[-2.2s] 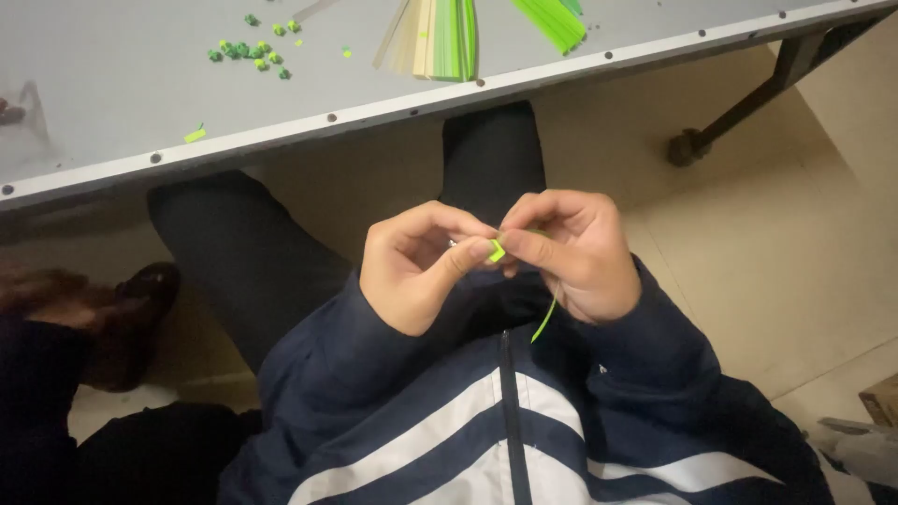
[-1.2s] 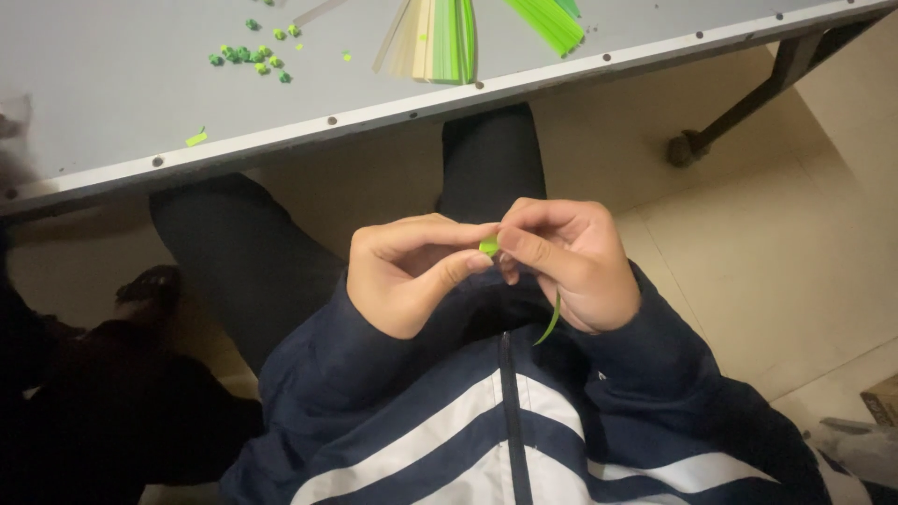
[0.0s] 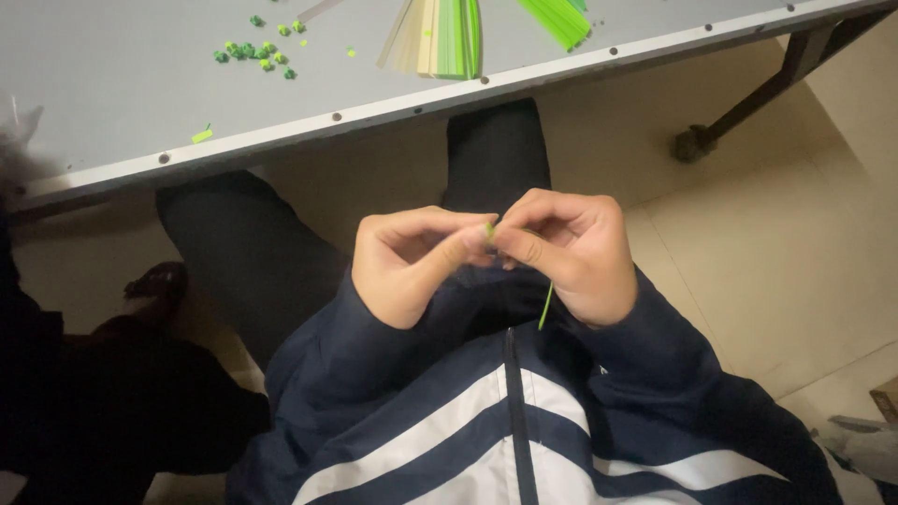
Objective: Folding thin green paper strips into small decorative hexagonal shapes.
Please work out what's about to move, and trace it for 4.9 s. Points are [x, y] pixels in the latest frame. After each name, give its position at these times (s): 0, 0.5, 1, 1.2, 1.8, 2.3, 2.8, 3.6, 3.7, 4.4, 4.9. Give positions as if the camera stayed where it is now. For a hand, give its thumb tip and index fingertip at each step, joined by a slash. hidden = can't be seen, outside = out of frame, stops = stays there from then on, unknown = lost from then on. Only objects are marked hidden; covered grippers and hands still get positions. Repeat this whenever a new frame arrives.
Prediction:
lime green paper strip: [490, 231] [484, 229] [496, 242] [497, 235] [499, 250] [489, 228] [490, 228] [498, 239] stops
left hand: [488, 235]/[491, 219] [480, 221]/[482, 211] [494, 239]/[499, 232] [496, 246]/[499, 228] [502, 248]/[507, 233] [486, 224]/[489, 212] [489, 219]/[494, 210] [496, 248]/[501, 228] [499, 241]/[501, 221] [498, 250]/[502, 224] [493, 227]/[500, 220]

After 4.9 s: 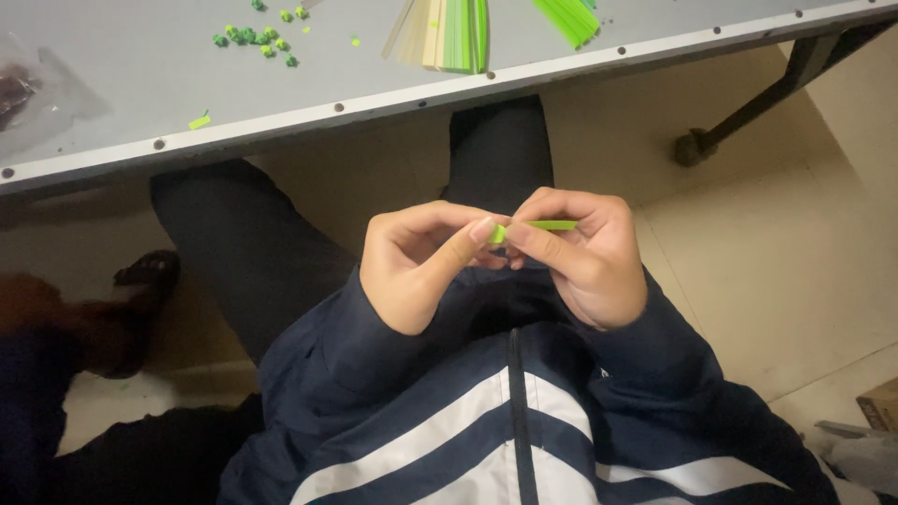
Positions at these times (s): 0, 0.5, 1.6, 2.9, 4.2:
lime green paper strip: [501, 233] [511, 247] [502, 234] [502, 222] [523, 287]
left hand: [503, 224]/[509, 217] [505, 246]/[515, 238] [500, 236]/[502, 223] [502, 225]/[497, 205] [523, 310]/[521, 270]
right hand: [509, 229]/[510, 232] [506, 251]/[523, 247] [504, 240]/[512, 241] [510, 224]/[509, 209] [530, 279]/[543, 277]

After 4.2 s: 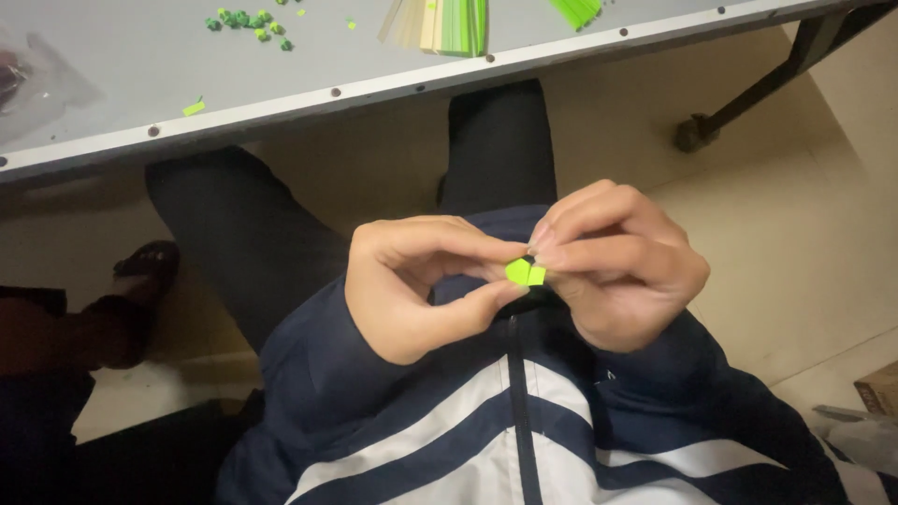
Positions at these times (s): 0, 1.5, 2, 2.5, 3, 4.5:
lime green paper strip: [523, 272] [515, 239] [512, 233] [504, 222] [478, 210] [496, 223]
left hand: [523, 295]/[522, 254] [501, 242]/[507, 225] [504, 239]/[506, 222] [496, 230]/[495, 214] [477, 218]/[466, 205] [486, 231]/[484, 217]
right hand: [530, 263]/[544, 261] [531, 246]/[520, 236] [526, 239]/[516, 231] [510, 225]/[512, 219] [503, 225]/[490, 207] [512, 226]/[502, 220]

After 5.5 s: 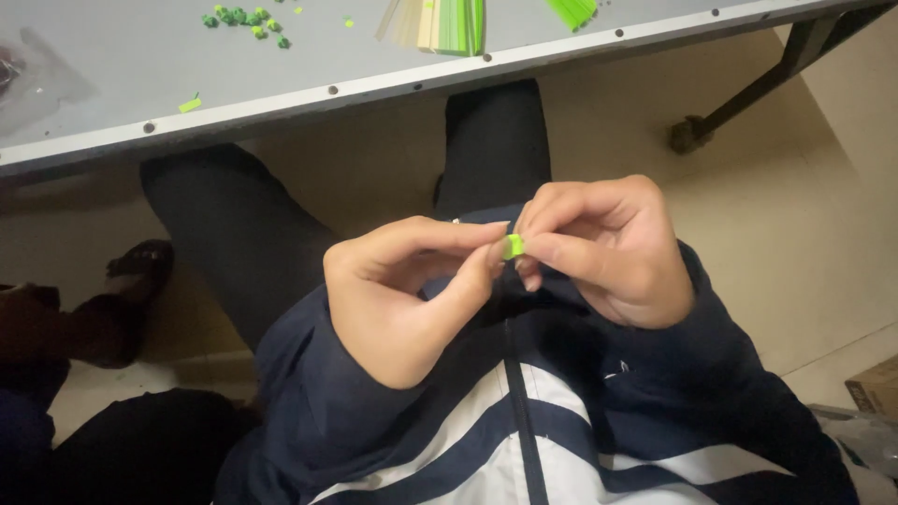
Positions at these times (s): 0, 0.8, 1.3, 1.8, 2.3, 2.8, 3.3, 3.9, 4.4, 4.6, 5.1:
lime green paper strip: [512, 247] [502, 239] [503, 239] [511, 239] [510, 244] [514, 253] [516, 256] [517, 261] [522, 294] [524, 300] [530, 285]
left hand: [502, 252]/[501, 234] [491, 241]/[492, 225] [495, 243]/[496, 227] [502, 248]/[505, 227] [520, 248]/[508, 226] [520, 250]/[511, 232] [528, 257]/[512, 236] [522, 262]/[516, 238] [518, 291]/[536, 271] [509, 297]/[542, 272] [516, 282]/[541, 257]
right hand: [531, 243]/[526, 256] [524, 233]/[515, 245] [512, 237]/[514, 248] [521, 235]/[523, 247] [526, 238]/[514, 248] [537, 251]/[529, 262] [529, 258]/[528, 262] [527, 262]/[530, 264] [537, 291]/[511, 275] [537, 302]/[517, 275] [541, 291]/[535, 266]

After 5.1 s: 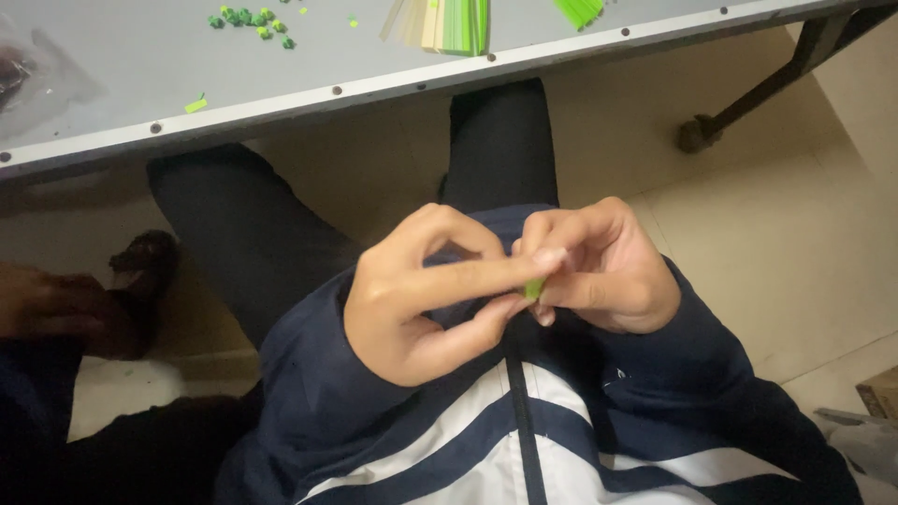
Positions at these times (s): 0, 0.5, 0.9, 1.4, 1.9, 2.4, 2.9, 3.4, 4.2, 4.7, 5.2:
lime green paper strip: [533, 288] [534, 269] [533, 267] [535, 273] [536, 276] [534, 282] [534, 286] [537, 278] [540, 285] [538, 285] [532, 283]
left hand: [519, 284]/[544, 259] [515, 271]/[516, 266] [512, 271]/[513, 266] [511, 277]/[509, 274] [514, 278]/[511, 275] [510, 282]/[509, 282] [516, 282]/[512, 285] [516, 277]/[515, 278] [519, 288]/[521, 286] [517, 287]/[518, 285] [521, 280]/[511, 283]
right hand: [545, 294]/[538, 269] [531, 290]/[529, 253] [534, 289]/[532, 255] [539, 298]/[536, 259] [537, 300]/[535, 264] [534, 305]/[533, 274] [534, 311]/[534, 279] [533, 305]/[534, 271] [526, 319]/[540, 275] [524, 322]/[541, 277] [518, 322]/[537, 279]

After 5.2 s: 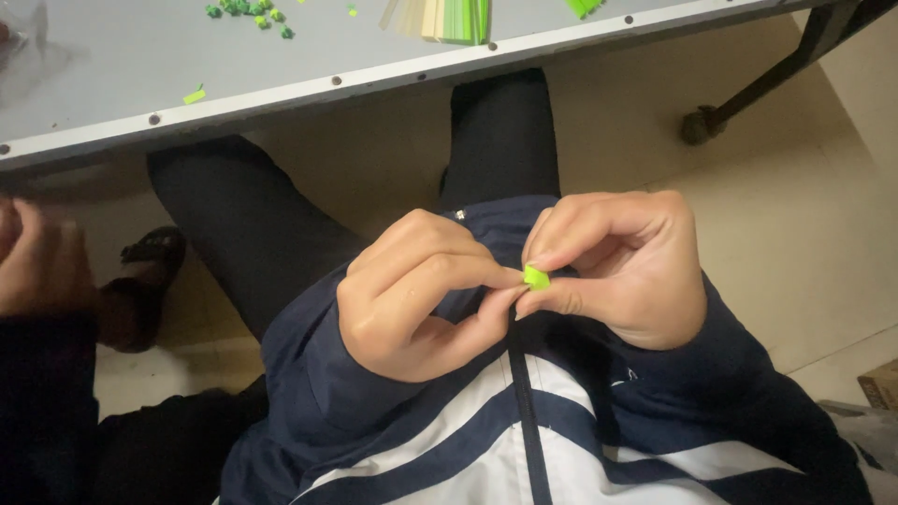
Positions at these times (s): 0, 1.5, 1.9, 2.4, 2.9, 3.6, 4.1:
lime green paper strip: [536, 278] [541, 284] [538, 292] [530, 303] [534, 301] [549, 295] [548, 293]
left hand: [526, 275]/[515, 278] [519, 283]/[517, 285] [518, 290]/[517, 291] [515, 300]/[512, 304] [523, 300]/[515, 302] [528, 301]/[523, 295] [525, 296]/[525, 294]
right hand: [521, 317]/[541, 274] [544, 308]/[543, 280] [541, 316]/[545, 287] [532, 326]/[533, 299] [533, 328]/[541, 299] [540, 338]/[553, 282] [545, 332]/[551, 282]

